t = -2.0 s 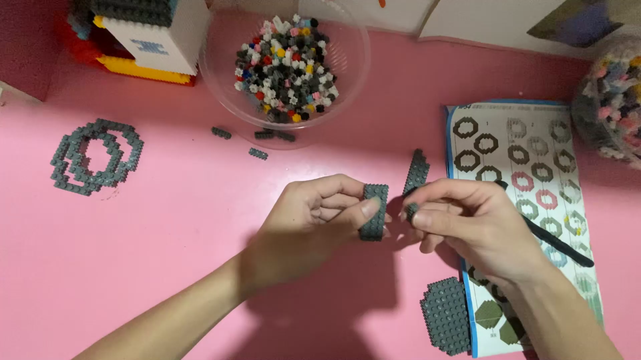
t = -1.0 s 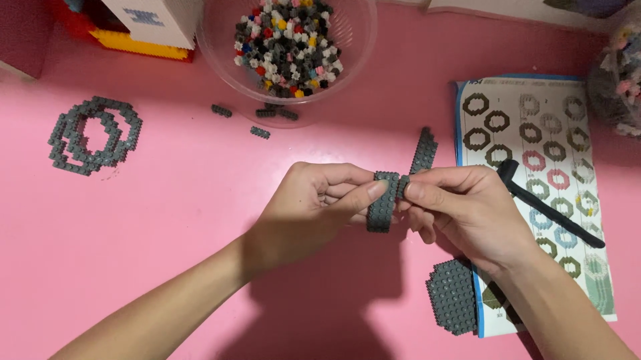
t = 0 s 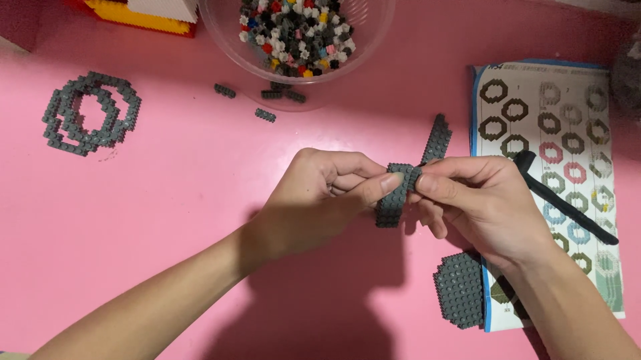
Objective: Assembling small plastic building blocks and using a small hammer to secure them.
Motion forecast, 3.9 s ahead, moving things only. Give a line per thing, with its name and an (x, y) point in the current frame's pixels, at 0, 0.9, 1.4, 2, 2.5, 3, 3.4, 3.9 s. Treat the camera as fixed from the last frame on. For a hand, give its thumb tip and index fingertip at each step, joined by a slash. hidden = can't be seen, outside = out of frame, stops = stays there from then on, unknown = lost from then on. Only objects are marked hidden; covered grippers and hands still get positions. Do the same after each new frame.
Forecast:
left hand: (394, 181)/(400, 198) (395, 185)/(405, 200) (396, 184)/(412, 209) (391, 188)/(375, 223) (391, 193)/(342, 220) (392, 183)/(414, 188) (393, 181)/(411, 184) (380, 208)/(379, 208)
right hand: (419, 183)/(411, 189) (417, 183)/(411, 189) (417, 184)/(412, 188) (410, 187)/(408, 191) (403, 191)/(407, 194) (426, 179)/(413, 179) (424, 182)/(412, 180) (353, 186)/(362, 173)

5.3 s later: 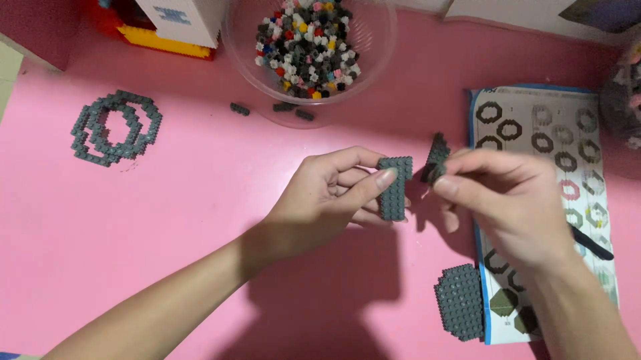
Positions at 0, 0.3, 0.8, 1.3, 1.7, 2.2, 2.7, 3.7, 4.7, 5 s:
gray rectangular block plate: (394, 188) (390, 191) (392, 198) (391, 200) (391, 200) (392, 200) (393, 199) (390, 204) stops
small gray block: (435, 175) (410, 187) (406, 201) (404, 203) stops
left hand: (390, 178)/(401, 177) (387, 178)/(394, 182) (389, 183)/(402, 197) (389, 186)/(404, 198) (392, 189)/(394, 211) (388, 189)/(389, 210) (386, 191)/(396, 199) (386, 197)/(371, 227) (390, 202)/(402, 226) (388, 198)/(398, 224)
right hand: (440, 189)/(444, 175) (414, 197)/(412, 195) (408, 211)/(410, 220) (406, 212)/(407, 221) (404, 213)/(404, 219) (404, 213)/(409, 221) (405, 213)/(411, 215) (402, 216)/(404, 215) stops

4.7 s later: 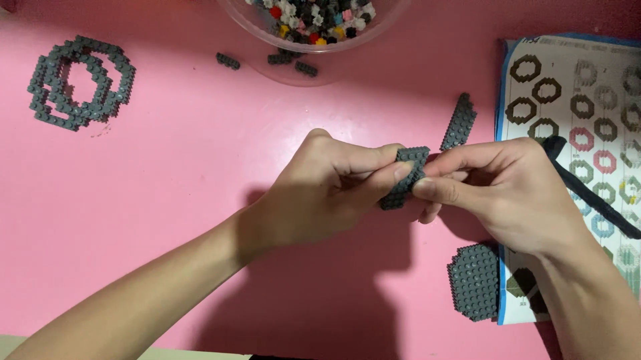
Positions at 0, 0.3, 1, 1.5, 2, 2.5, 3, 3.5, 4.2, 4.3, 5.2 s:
gray rectangular block plate: (404, 179) (405, 177) (406, 169) (394, 163) (396, 168) (394, 168) (396, 169) (395, 171) (393, 174) stops
small gray block: (417, 179) (418, 177) (418, 174) (414, 172) (408, 172) stops
left hand: (412, 174)/(422, 201) (409, 169)/(417, 199) (406, 161)/(420, 174) (408, 145)/(408, 157) (409, 148)/(413, 148) (408, 149)/(410, 153) (409, 149)/(412, 158) stops
right hand: (415, 189)/(412, 189) (417, 186)/(415, 188) (416, 186)/(423, 179) (413, 188)/(422, 178) (408, 182)/(408, 173) (405, 180)/(408, 174) (406, 180)/(411, 173) (407, 182)/(411, 175) (413, 185)/(411, 171) (413, 184)/(409, 174) (408, 181)/(406, 177)

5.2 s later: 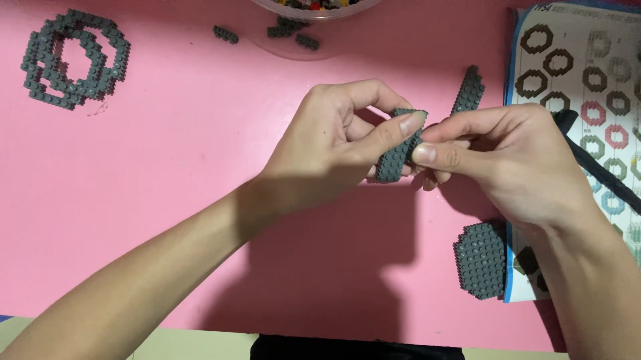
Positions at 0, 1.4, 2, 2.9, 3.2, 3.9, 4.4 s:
gray rectangular block plate: (399, 147) (400, 143) (407, 135) (413, 177) (415, 176) (419, 172) (419, 172)
small black hammer: (604, 175) (604, 175) (604, 175) (604, 175) (598, 184) (496, 223) (533, 245)
left hand: (420, 120)/(418, 134) (412, 123)/(416, 133) (421, 119)/(423, 124) (402, 212)/(430, 148) (398, 206)/(427, 148) (399, 198)/(431, 141) (395, 193)/(423, 146)
right hand: (415, 156)/(413, 152) (407, 152)/(410, 147) (455, 122)/(439, 121) (604, 205)/(630, 184) (598, 217)/(620, 198) (524, 253)/(517, 239) (569, 276)/(536, 258)

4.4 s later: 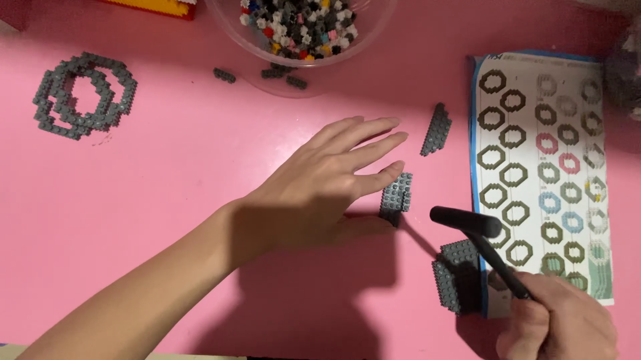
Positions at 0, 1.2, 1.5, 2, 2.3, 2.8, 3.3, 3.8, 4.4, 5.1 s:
gray rectangular block plate: (397, 198) (396, 200) (400, 184) (356, 340) (371, 313) (384, 142) (383, 145) (386, 149) stops
small black hammer: (498, 263) (558, 213) (540, 193) (551, 205) stops
small gray block: (296, 82) (296, 82) (296, 82) (296, 82) (295, 91) (465, 130) (406, 161) (406, 168) stops
left hand: (376, 217)/(399, 175) (372, 216)/(408, 169) (383, 211)/(415, 166) (318, 358)/(346, 345) (353, 335)/(372, 321) (392, 160)/(397, 129) (389, 158)/(391, 139) (391, 152)/(395, 137) (391, 156)/(400, 138) (391, 157)/(400, 145)
right hand: (532, 291)/(506, 276) (589, 253)/(579, 242) (567, 203)/(585, 189) (305, 108)/(318, 96) (301, 98)/(308, 90) (470, 140)/(468, 130) (416, 174)/(406, 159) (412, 179)/(408, 169) (413, 180)/(406, 171) (408, 180)/(407, 173)

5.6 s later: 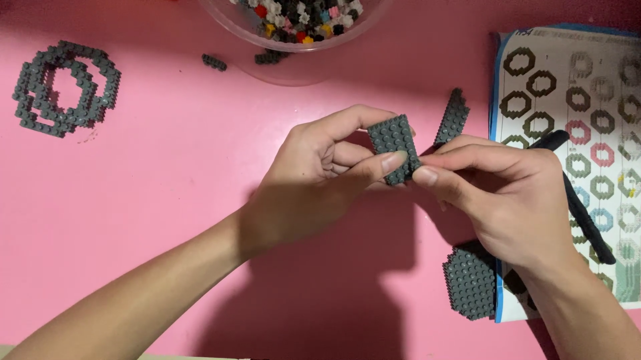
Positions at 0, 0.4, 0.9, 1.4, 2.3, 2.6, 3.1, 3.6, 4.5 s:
gray rectangular block plate: (395, 148) (394, 151) (393, 151) (393, 152) (394, 144) (407, 161) (424, 189) (415, 183) (394, 201)
small gray block: (416, 165) (414, 164) (410, 165) (410, 165) (415, 161) (421, 180) hidden hidden hidden
left hand: (398, 159)/(409, 135) (396, 162)/(406, 143) (396, 164)/(404, 147) (398, 170)/(402, 151) (400, 159)/(396, 121) (402, 178)/(401, 157) (426, 196)/(397, 199) (410, 188)/(393, 193) (386, 128)/(390, 129)
right hand: (417, 176)/(417, 170) (415, 173)/(416, 172) (409, 170)/(416, 177) (408, 171)/(412, 175) (425, 169)/(418, 165) (546, 117)/(531, 119) (528, 239)/(564, 182) (395, 208)/(424, 130) (397, 242)/(392, 154)

